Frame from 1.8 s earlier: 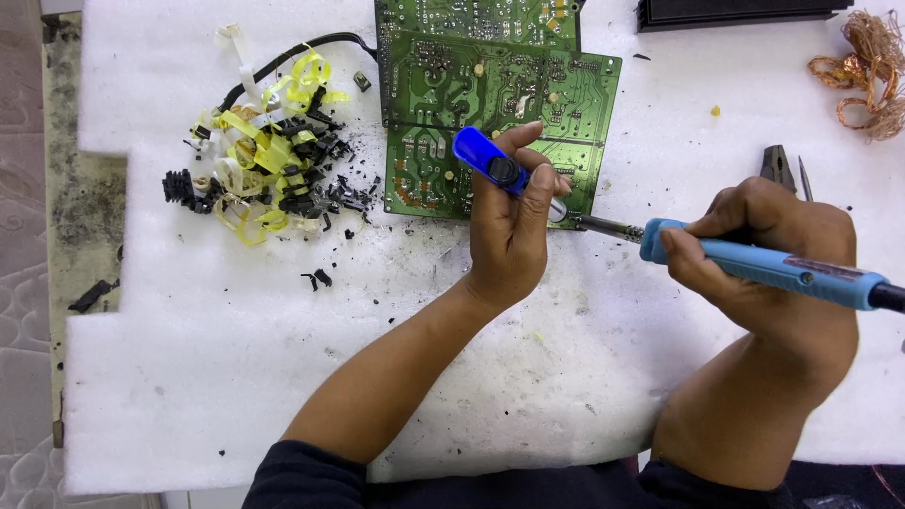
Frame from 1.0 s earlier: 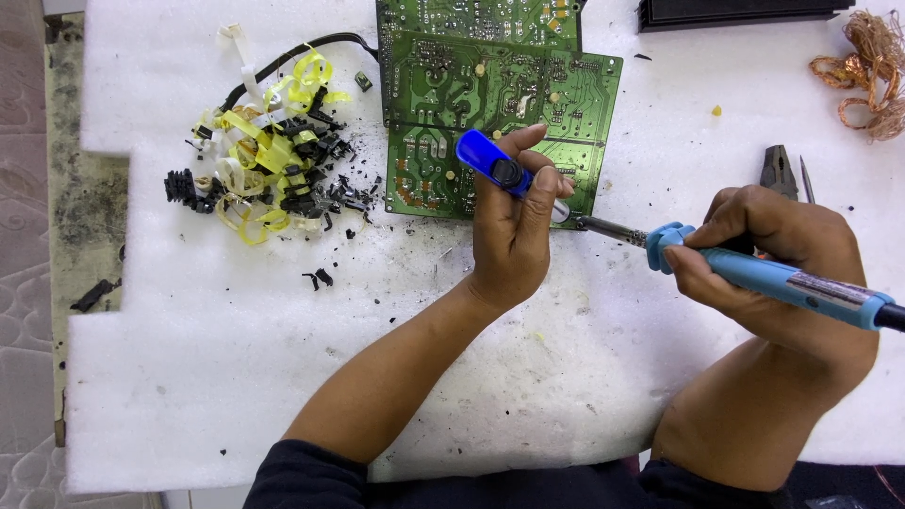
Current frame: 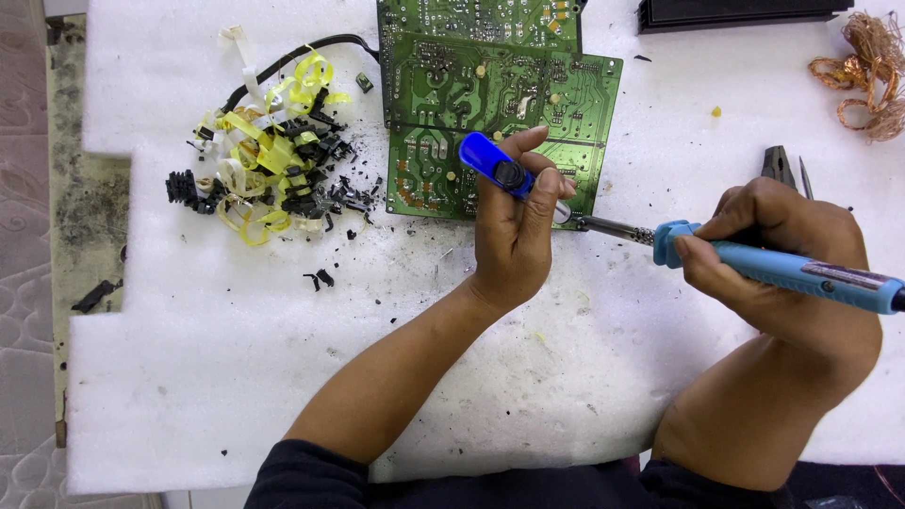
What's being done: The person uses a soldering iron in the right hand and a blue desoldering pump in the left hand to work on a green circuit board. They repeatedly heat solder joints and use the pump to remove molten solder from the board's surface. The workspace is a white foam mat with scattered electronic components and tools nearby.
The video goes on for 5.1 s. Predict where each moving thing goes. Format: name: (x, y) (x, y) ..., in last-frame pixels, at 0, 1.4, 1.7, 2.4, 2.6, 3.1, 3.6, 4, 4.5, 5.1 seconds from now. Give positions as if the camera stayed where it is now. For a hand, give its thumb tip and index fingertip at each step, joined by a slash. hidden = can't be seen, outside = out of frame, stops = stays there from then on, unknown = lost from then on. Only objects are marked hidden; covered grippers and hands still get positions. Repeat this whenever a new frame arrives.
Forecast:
light blue soldering iron: (706, 252) (757, 125) (720, 128) (686, 123) (676, 121) (670, 130) (665, 131) (691, 130) (682, 131) (655, 141)
blue and silver desoldering pump: (518, 180) (376, 143) (352, 115) (353, 113) (344, 109) (336, 102) (333, 99) (335, 100) (358, 99) (370, 93)
left hand: (547, 178)/(544, 138) (320, 105)/(414, 161) (343, 89)/(342, 38) (353, 74)/(346, 57) (348, 75)/(336, 52) (342, 69)/(328, 45) (339, 70)/(324, 45) (343, 69)/(329, 46) (373, 79)/(364, 51) (388, 71)/(376, 41)
right hand: (678, 246)/(715, 241) (779, 100)/(778, 116) (777, 88)/(731, 121) (737, 81)/(697, 115) (715, 80)/(686, 113) (692, 102)/(681, 118) (685, 106)/(678, 121) (717, 100)/(699, 124) (709, 97)/(694, 120) (679, 102)/(669, 127)

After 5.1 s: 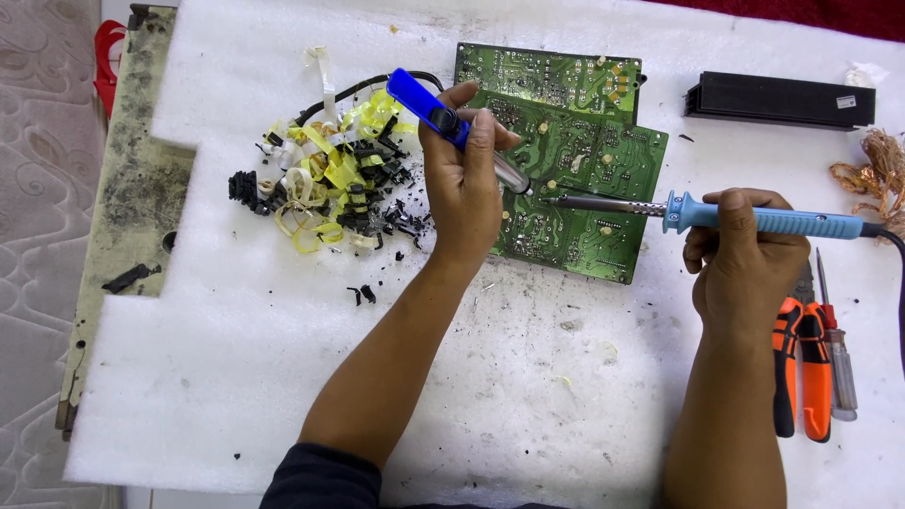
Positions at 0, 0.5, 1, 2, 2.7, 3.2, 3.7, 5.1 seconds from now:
light blue soldering iron: (703, 215) (700, 215) (699, 215) (687, 230) (687, 232) (692, 228) (733, 217) (686, 217)
blue and silver desoldering pump: (460, 134) (459, 134) (457, 132) (460, 135) (459, 137) (468, 140) (472, 141) (418, 121)
left hand: (483, 119)/(473, 90) (483, 119)/(474, 90) (482, 119)/(473, 89) (483, 122)/(473, 89) (485, 125)/(473, 91) (496, 130)/(484, 98) (505, 134)/(504, 107) (441, 111)/(424, 72)
right hand: (731, 186)/(716, 205) (729, 186)/(712, 204) (728, 188)/(712, 203) (695, 210)/(707, 227) (698, 213)/(705, 230) (705, 209)/(714, 230) (763, 193)/(750, 214) (705, 193)/(696, 210)

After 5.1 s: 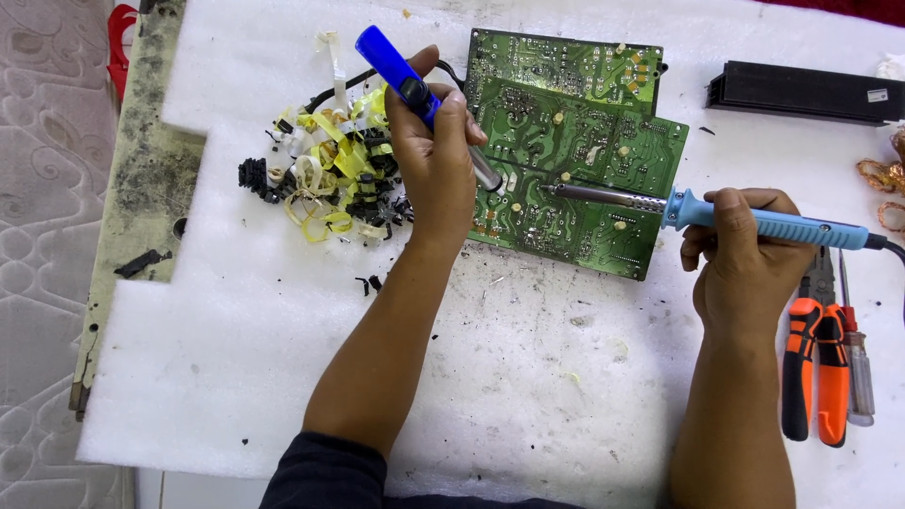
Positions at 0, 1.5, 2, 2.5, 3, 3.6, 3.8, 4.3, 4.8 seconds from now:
light blue soldering iron: (704, 213) (685, 229) (684, 231) (681, 237) (710, 225) (696, 223) (697, 224) (660, 235) (696, 229)
blue and silver desoldering pump: (430, 109) (460, 123) (466, 127) (467, 129) (468, 125) (465, 123) (466, 122) (469, 120) (358, 100)
left hand: (454, 99)/(437, 58) (493, 112)/(474, 78) (499, 116)/(479, 76) (500, 120)/(480, 85) (503, 117)/(485, 78) (499, 116)/(481, 76) (500, 118)/(483, 76) (502, 116)/(484, 75) (377, 80)/(351, 33)
right hand: (726, 189)/(716, 206) (691, 210)/(702, 227) (689, 216)/(700, 227) (680, 225)/(691, 231) (735, 205)/(732, 228) (721, 203)/(721, 225) (721, 202)/(720, 226) (666, 214)/(672, 231) (723, 201)/(728, 229)

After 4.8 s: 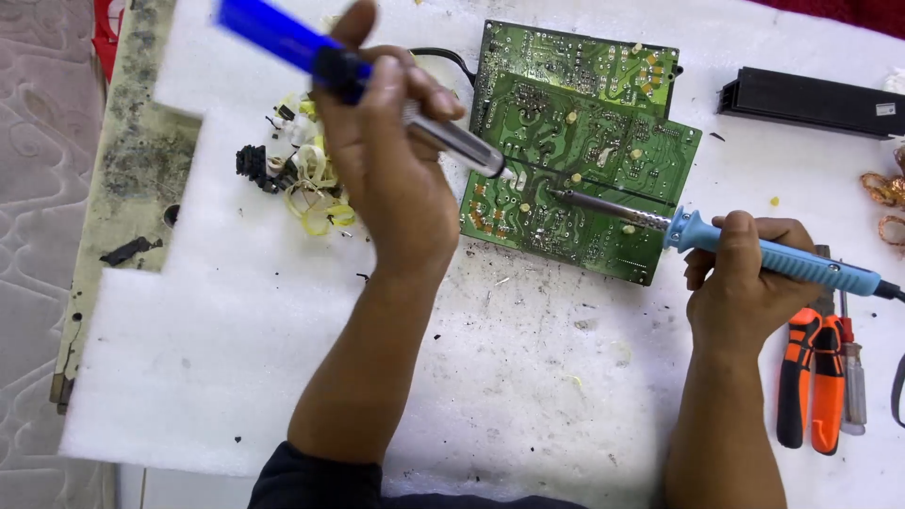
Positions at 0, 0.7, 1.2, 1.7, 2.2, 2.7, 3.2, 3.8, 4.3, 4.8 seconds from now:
light blue soldering iron: (708, 238) (709, 236) (708, 236) (696, 246) (687, 250) (684, 251) (686, 249) (693, 249) (749, 237) (731, 239)
blue and silver desoldering pump: (375, 91) (455, 97) (455, 96) (461, 99) (478, 107) (484, 109) (489, 113) (496, 118) (480, 132) (450, 112)
left hand: (396, 70)/(370, 18) (477, 92)/(471, 56) (482, 93)/(472, 55) (493, 95)/(479, 55) (508, 103)/(497, 63) (512, 107)/(500, 65) (521, 112)/(505, 69) (526, 118)/(513, 75) (451, 128)/(523, 158) (448, 93)/(441, 30)
right hand: (738, 210)/(741, 239) (742, 213)/(734, 240) (742, 214)/(732, 239) (717, 224)/(731, 248) (703, 230)/(724, 253) (697, 232)/(710, 251) (699, 230)/(711, 249) (708, 228)/(717, 250) (788, 214)/(777, 244) (764, 219)/(762, 240)

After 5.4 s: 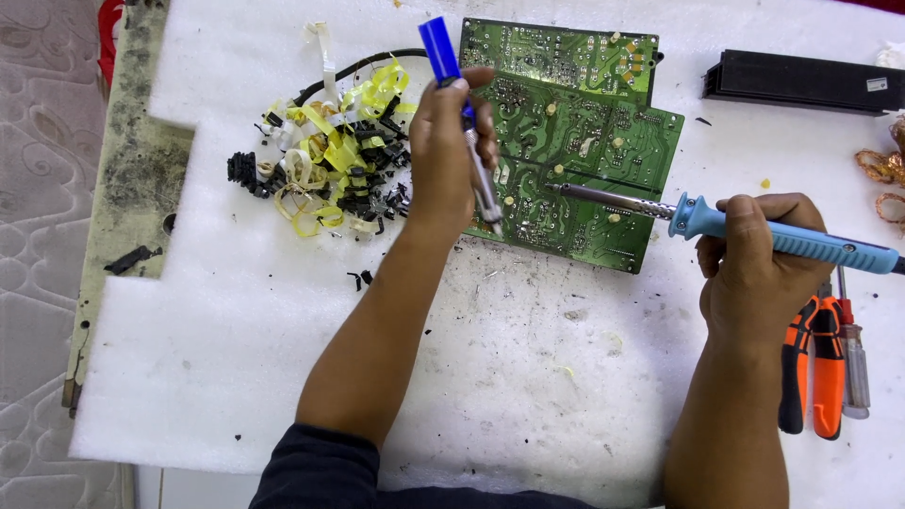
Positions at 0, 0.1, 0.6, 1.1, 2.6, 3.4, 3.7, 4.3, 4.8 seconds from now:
light blue soldering iron: (714, 223) (714, 224) (660, 204) (634, 213) (743, 216) (714, 211) (713, 212) (692, 231) (689, 233)
blue and silver desoldering pump: (462, 122) (446, 112) (433, 128) (470, 166) (463, 109) (455, 117) (454, 116) (461, 118) (470, 122)
left hand: (467, 86)/(493, 83) (468, 89)/(465, 63) (445, 100)/(419, 56) (503, 155)/(467, 92) (493, 104)/(492, 65) (467, 114)/(459, 73) (468, 114)/(460, 71) (478, 115)/(471, 71) (491, 120)/(480, 76)
right hand: (743, 199)/(744, 220) (744, 201)/(743, 223) (658, 219)/(662, 193) (595, 250)/(630, 210) (754, 207)/(751, 210) (725, 195)/(721, 205) (724, 197)/(720, 204) (702, 219)/(704, 218) (694, 223)/(703, 217)

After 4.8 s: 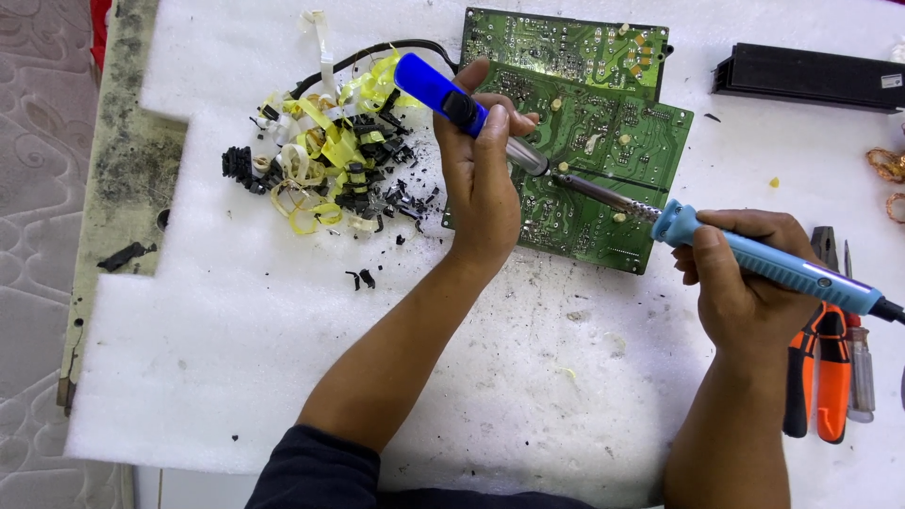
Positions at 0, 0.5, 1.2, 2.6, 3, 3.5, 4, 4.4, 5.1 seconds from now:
light blue soldering iron: (699, 235) (776, 222) (712, 215) (685, 225) (671, 238) (658, 249) (650, 256) (728, 245) (780, 213)
blue and silver desoldering pump: (474, 119) (459, 108) (416, 102) (439, 103) (442, 104) (444, 105) (448, 107) (473, 113) (410, 104)
left hand: (496, 117)/(484, 70) (482, 104)/(500, 75) (395, 70)/(409, 25) (451, 96)/(440, 57) (459, 100)/(447, 56) (464, 102)/(449, 57) (469, 105)/(454, 60) (499, 110)/(484, 65) (371, 53)/(418, 19)
right hand: (704, 225)/(713, 219) (796, 208)/(790, 212) (726, 201)/(716, 204) (689, 220)/(695, 211) (670, 237)/(679, 220) (656, 253)/(663, 235) (643, 272)/(649, 247) (739, 250)/(742, 225) (806, 199)/(790, 201)

